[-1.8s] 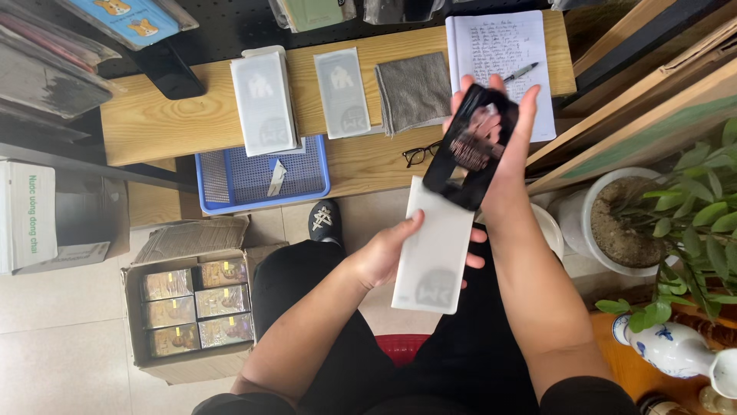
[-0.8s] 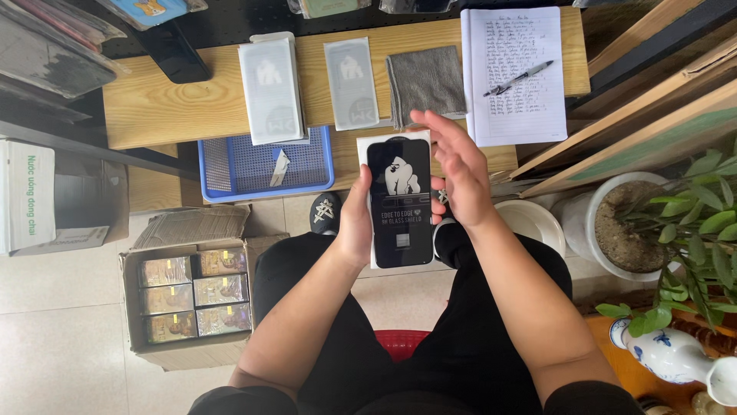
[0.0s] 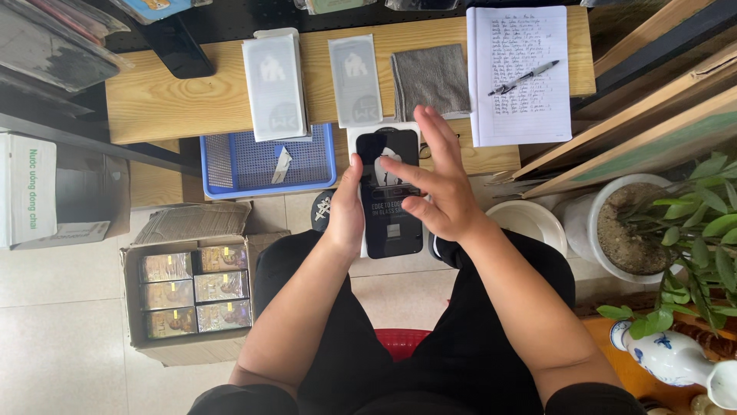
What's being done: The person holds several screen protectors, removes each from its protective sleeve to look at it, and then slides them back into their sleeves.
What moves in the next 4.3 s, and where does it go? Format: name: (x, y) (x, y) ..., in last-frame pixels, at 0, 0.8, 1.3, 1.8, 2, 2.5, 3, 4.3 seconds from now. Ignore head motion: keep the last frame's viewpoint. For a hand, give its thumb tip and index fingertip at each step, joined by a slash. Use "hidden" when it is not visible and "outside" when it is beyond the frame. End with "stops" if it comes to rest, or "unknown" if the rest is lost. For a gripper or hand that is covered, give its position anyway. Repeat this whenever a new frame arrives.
black glass screen protector: (390, 194) (344, 164) (350, 167) (396, 199) (398, 201) (349, 167) (392, 196) (387, 195)
white protective sleeve: (385, 190) (333, 157) (341, 162) (392, 192) (392, 192) (342, 163) (389, 188) (386, 188)
left hand: (357, 157)/(398, 153) (297, 136)/(367, 130) (307, 135)/(374, 133) (367, 159)/(415, 165) (374, 161)/(423, 172) (304, 130)/(377, 136) (369, 155)/(416, 168) (368, 143)/(415, 153)
right hand: (405, 211)/(380, 166) (358, 273)/(332, 235) (360, 277)/(334, 243) (417, 204)/(393, 161) (422, 191)/(419, 129) (362, 276)/(332, 237) (409, 199)/(388, 152) (388, 223)/(365, 179)

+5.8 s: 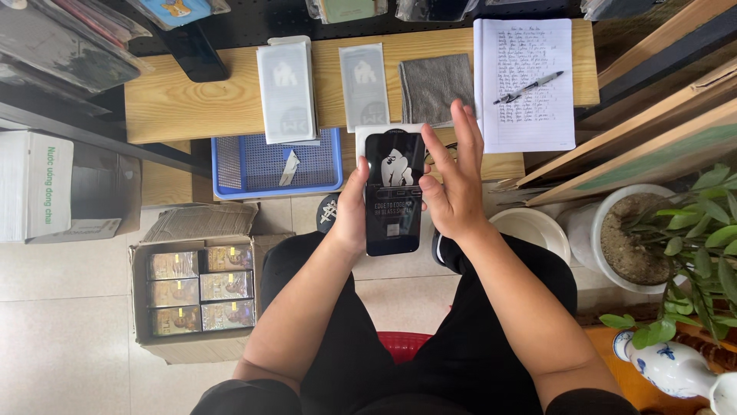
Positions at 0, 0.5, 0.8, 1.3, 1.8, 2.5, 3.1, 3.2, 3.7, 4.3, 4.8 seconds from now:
black glass screen protector: (394, 193) (391, 193) (364, 175) (323, 156) (326, 153) (330, 155) (338, 155) (341, 155) (379, 176) (404, 184) (395, 189)
white protective sleeve: (388, 187) (384, 186) (355, 163) (313, 144) (315, 151) (322, 157) (324, 161) (325, 161) (362, 175) (393, 190) (384, 181)
left hand: (365, 154)/(417, 158) (357, 146)/(403, 148) (326, 134)/(374, 127) (275, 132)/(329, 110) (270, 134)/(324, 111) (274, 134)/(332, 116) (284, 134)/(340, 121) (291, 132)/(341, 121) (370, 151)/(364, 123) (425, 200)/(417, 139) (403, 177)/(398, 136)
right hand: (421, 182)/(423, 130) (436, 186)/(421, 131) (420, 202)/(391, 159) (406, 227)/(368, 196) (395, 256)/(364, 205) (407, 229)/(386, 183) (392, 252)/(370, 205) (393, 254)/(369, 208) (405, 237)/(373, 204) (434, 202)/(407, 166) (434, 185)/(426, 141)

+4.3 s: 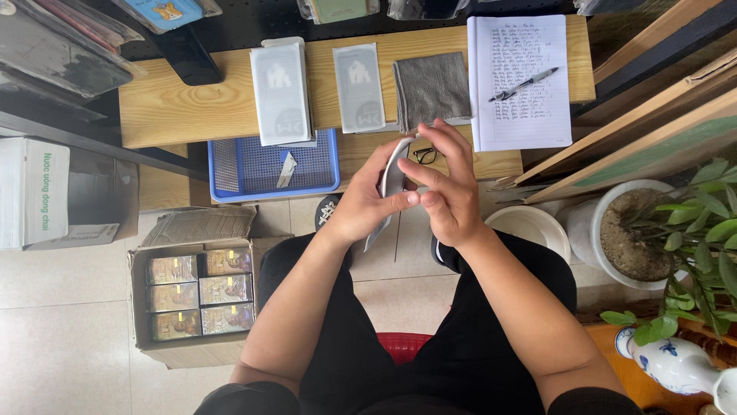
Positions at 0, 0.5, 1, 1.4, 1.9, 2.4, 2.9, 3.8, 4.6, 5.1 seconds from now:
black glass screen protector: (398, 184) (390, 189) (354, 164) (383, 187) (383, 186) (366, 172) (399, 203) (390, 192) (412, 191) (444, 186)
white protective sleeve: (388, 190) (378, 181) (344, 158) (376, 180) (378, 179) (359, 168) (395, 195) (383, 185) (403, 166) (379, 174)
left hand: (420, 199)/(410, 138) (398, 177)/(392, 136) (318, 138)/(374, 131) (353, 152)/(398, 161) (364, 144)/(413, 155) (328, 135)/(392, 142) (399, 161)/(429, 175) (371, 153)/(412, 157) (421, 185)/(411, 139) (388, 146)/(415, 156)
right hand: (428, 201)/(400, 166) (428, 185)/(419, 140) (367, 271)/(342, 231) (391, 219)/(369, 176) (408, 201)/(403, 142) (369, 252)/(341, 213) (404, 203)/(392, 156) (419, 176)/(421, 127) (434, 164)/(435, 123) (495, 140)/(434, 117)

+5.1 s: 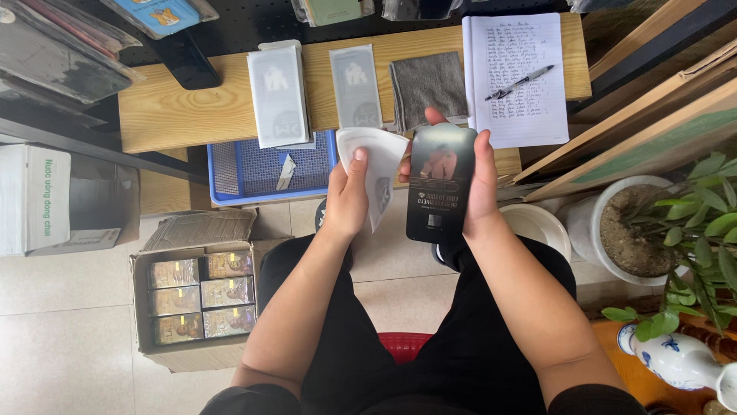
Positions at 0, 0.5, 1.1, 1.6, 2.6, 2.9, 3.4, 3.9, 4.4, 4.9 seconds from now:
white protective sleeve: (374, 173) (370, 156) (379, 170) (381, 173) (381, 170) (382, 172) stops
left hand: (383, 145)/(410, 155) (374, 154)/(374, 157) (380, 157)/(376, 171) (384, 158)/(380, 175) (385, 158)/(379, 174) (385, 161)/(378, 176) (386, 161)/(380, 176) (391, 162)/(383, 176) (391, 163)/(382, 177) (393, 165)/(382, 182)
right hand: (489, 137)/(429, 116) (484, 150)/(422, 130) (479, 154)/(419, 133) (476, 139)/(419, 128) (483, 135)/(439, 118) (494, 133)/(433, 117) (495, 135)/(434, 122) (497, 127)/(446, 114) (490, 132)/(430, 123) (485, 135)/(422, 129)

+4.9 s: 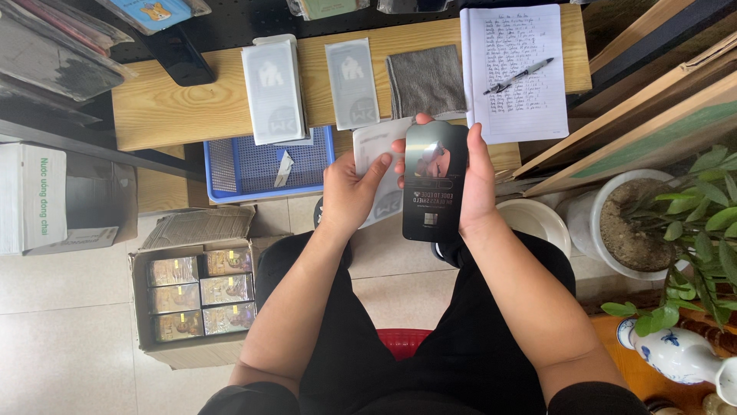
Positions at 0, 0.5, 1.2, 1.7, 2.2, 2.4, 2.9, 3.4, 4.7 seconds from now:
black glass screen protector: (435, 181) (436, 181) (440, 177) (453, 169) (452, 169) (449, 171) (440, 175) (443, 172) (485, 146)
white protective sleeve: (381, 172) (383, 173) (387, 164) (387, 157) (389, 159) (386, 162) (389, 163) (392, 167) (399, 217)
left hand: (389, 161)/(379, 179) (396, 163)/(385, 179) (394, 168)/(381, 174) (392, 173)/(380, 176) (385, 175)/(380, 173) (385, 176)/(380, 174) (386, 180)/(379, 177) (387, 186)/(386, 177) (419, 204)/(382, 208)
right hand: (481, 130)/(418, 124) (480, 131)/(418, 123) (489, 130)/(429, 115) (509, 126)/(450, 105) (493, 129)/(445, 109) (488, 132)/(441, 113) (467, 146)/(426, 122) (470, 138)/(430, 117) (550, 100)/(491, 83)

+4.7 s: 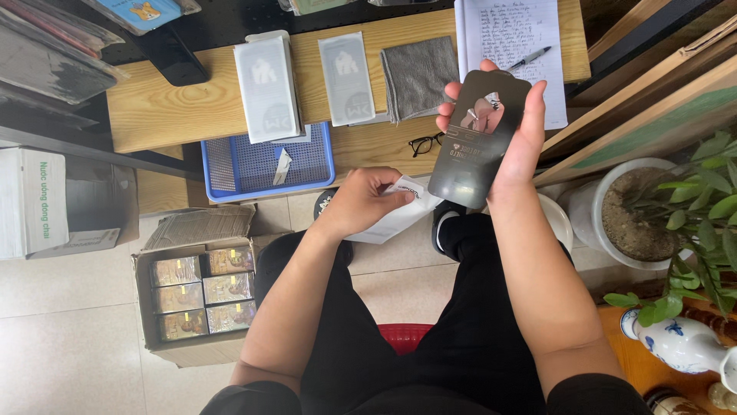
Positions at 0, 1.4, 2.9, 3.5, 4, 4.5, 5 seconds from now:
black glass screen protector: (479, 138) (467, 142) (459, 127) (443, 139) (403, 160) (390, 196) (395, 192)
white protective sleeve: (395, 212) (411, 222) (395, 171) (402, 173) (400, 202) (389, 195) (395, 190)
left hand: (415, 199)/(377, 203) (433, 205)/(439, 205) (400, 171)/(395, 169) (406, 176)/(405, 172) (398, 166)/(397, 167) (382, 152)/(383, 148) (408, 174)/(402, 166)
right hand: (544, 90)/(484, 73) (531, 100)/(479, 71) (518, 90)/(497, 95) (480, 101)/(487, 99) (414, 148)/(408, 116) (392, 181)/(387, 140) (405, 161)/(403, 142)

